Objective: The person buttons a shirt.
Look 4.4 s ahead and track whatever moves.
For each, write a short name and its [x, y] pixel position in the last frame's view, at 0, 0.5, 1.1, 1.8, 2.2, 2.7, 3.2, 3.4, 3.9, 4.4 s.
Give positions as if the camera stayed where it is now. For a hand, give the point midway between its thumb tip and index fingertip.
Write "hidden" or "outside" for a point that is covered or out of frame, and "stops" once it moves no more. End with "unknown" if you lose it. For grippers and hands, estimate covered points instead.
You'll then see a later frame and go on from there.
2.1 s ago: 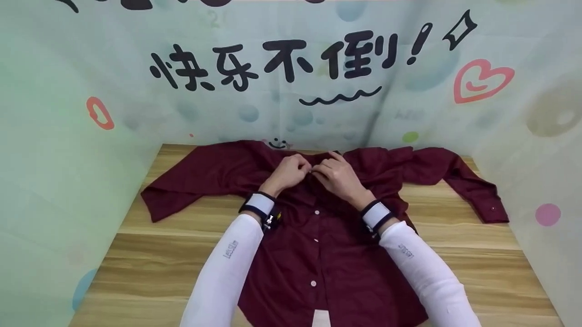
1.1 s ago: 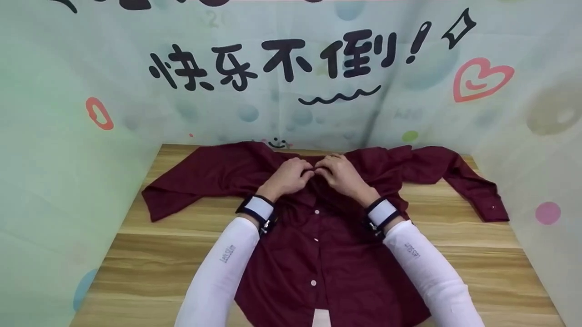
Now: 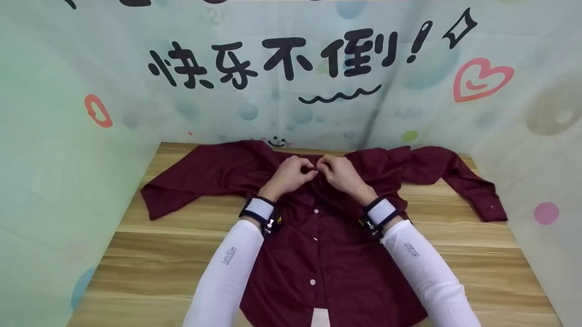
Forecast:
burgundy button-up shirt: [320, 222] [320, 222] [319, 222] [318, 223] [318, 223] [317, 224] [312, 230] [314, 229] [316, 224] [316, 222]
left hand: [314, 166] [311, 156] [302, 179] [305, 177] [304, 209] [299, 220] [291, 228] [300, 206] [297, 190] [295, 187]
right hand: [316, 159] [321, 155] [331, 179] [319, 160] [320, 158] [317, 161] [316, 153] [321, 150] [349, 202] [369, 200]

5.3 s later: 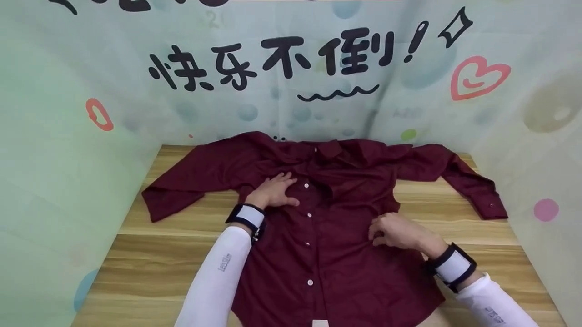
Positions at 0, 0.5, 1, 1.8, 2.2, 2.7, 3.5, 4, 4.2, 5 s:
left hand: [297, 185] [297, 184] [304, 180] [294, 180] [289, 174] [295, 172] [302, 184] [299, 163] [302, 166] [304, 165]
right hand: [371, 237] [387, 232] [319, 168] [315, 163] [316, 164] [311, 166] [307, 161] [309, 162] [306, 163] [306, 168]

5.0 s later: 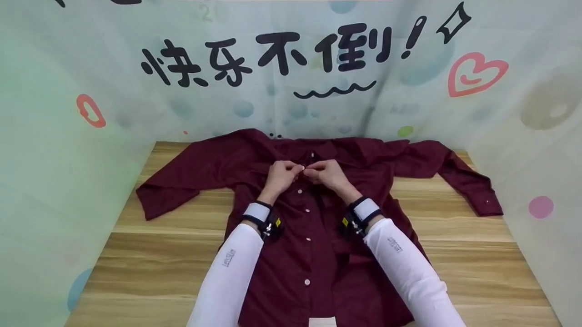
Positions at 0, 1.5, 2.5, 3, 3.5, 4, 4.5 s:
right hand: [303, 165] [317, 178] [319, 165] [311, 165] stops

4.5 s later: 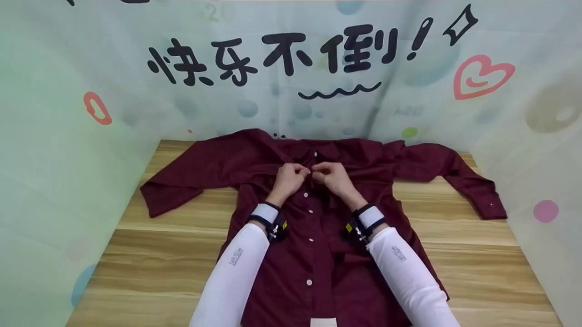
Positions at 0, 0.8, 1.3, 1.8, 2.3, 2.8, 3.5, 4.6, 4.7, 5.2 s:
left hand: [306, 164] [305, 164] [306, 168] [304, 165] [296, 178] [292, 191] [293, 185] [284, 215] [282, 217] [301, 210]
right hand: [310, 165] [309, 165] [310, 169] [308, 166] [318, 171] [319, 172] [326, 164] [335, 199] [335, 200] unknown

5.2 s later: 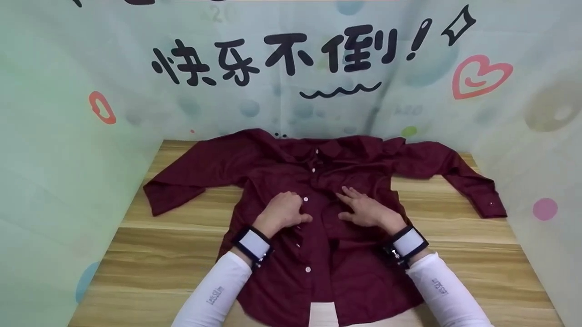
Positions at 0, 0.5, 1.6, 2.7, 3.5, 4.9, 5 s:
left hand: [303, 208] [297, 202] [307, 194] [300, 181] stops

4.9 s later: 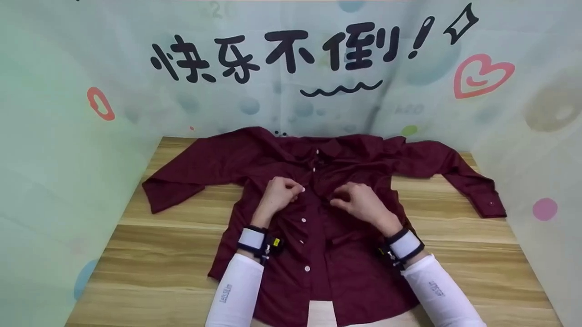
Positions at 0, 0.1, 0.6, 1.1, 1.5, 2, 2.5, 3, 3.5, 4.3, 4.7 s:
right hand: [328, 194] [326, 190] [322, 191] [326, 189] [326, 181] [324, 172] [317, 175] [314, 177] [313, 177] [308, 182] [307, 181]

